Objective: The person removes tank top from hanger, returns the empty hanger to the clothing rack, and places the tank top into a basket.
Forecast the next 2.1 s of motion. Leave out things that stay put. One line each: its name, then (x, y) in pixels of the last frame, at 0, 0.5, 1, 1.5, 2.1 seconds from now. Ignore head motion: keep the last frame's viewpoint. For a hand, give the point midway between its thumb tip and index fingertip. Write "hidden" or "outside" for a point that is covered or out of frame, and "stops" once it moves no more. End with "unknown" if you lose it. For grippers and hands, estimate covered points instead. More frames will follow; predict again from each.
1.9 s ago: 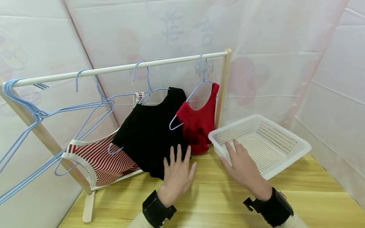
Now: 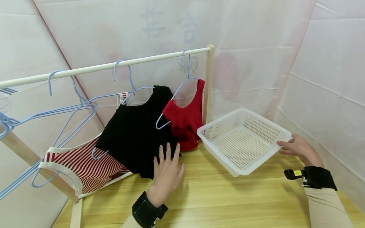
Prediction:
light blue wire hanger: (182, 92) (182, 92) (182, 92) (182, 92) (187, 85)
left hand: (184, 156) (183, 155) (190, 148) (200, 131) (187, 101)

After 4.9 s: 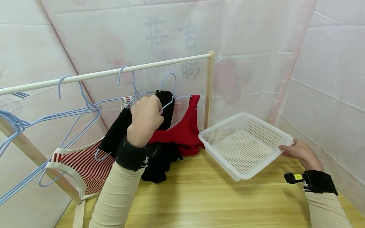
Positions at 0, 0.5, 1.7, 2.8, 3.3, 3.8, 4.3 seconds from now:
red tank top: (182, 134) (182, 139) (184, 151) stops
light blue wire hanger: (173, 108) (171, 116) (177, 144) (177, 144) stops
left hand: (160, 115) (154, 123) (160, 150) (158, 151) stops

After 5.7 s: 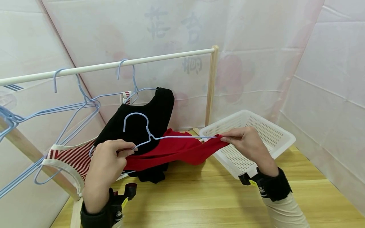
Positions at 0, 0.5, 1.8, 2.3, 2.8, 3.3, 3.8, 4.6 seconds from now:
red tank top: hidden (179, 149) (180, 158) (183, 159) (183, 160) (182, 162) (183, 165) (184, 166)
light blue wire hanger: hidden (149, 139) (182, 139) (190, 134) (188, 135) (183, 127) (186, 119) (191, 110)

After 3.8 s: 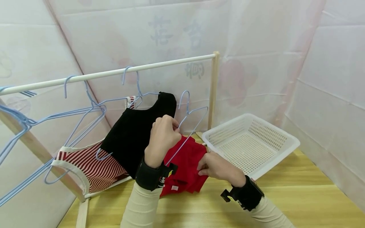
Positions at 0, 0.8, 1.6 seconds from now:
light blue wire hanger: (187, 122) (192, 114) (196, 106)
left hand: (182, 130) (183, 122) (185, 110)
right hand: (201, 176) (201, 180) (210, 173)

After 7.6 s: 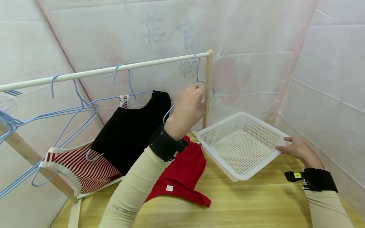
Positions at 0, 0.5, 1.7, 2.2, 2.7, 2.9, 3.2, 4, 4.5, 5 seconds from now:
red tank top: (182, 171) (182, 171) (183, 170) (185, 167) (185, 163) (185, 162) (185, 160) (185, 156) (192, 158) (198, 163)

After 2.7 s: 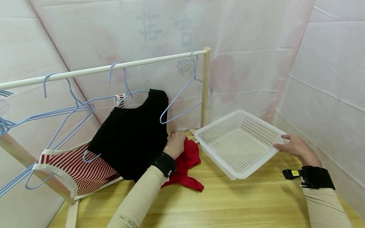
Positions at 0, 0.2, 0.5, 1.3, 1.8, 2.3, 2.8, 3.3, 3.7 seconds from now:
red tank top: (184, 163) (183, 162) (183, 159) (183, 155) (190, 158) (196, 163) (201, 161) (204, 150) (203, 144)
left hand: (184, 143) (184, 142) (184, 140) (185, 133) (191, 136) (198, 141) (197, 136) (198, 126) (199, 119)

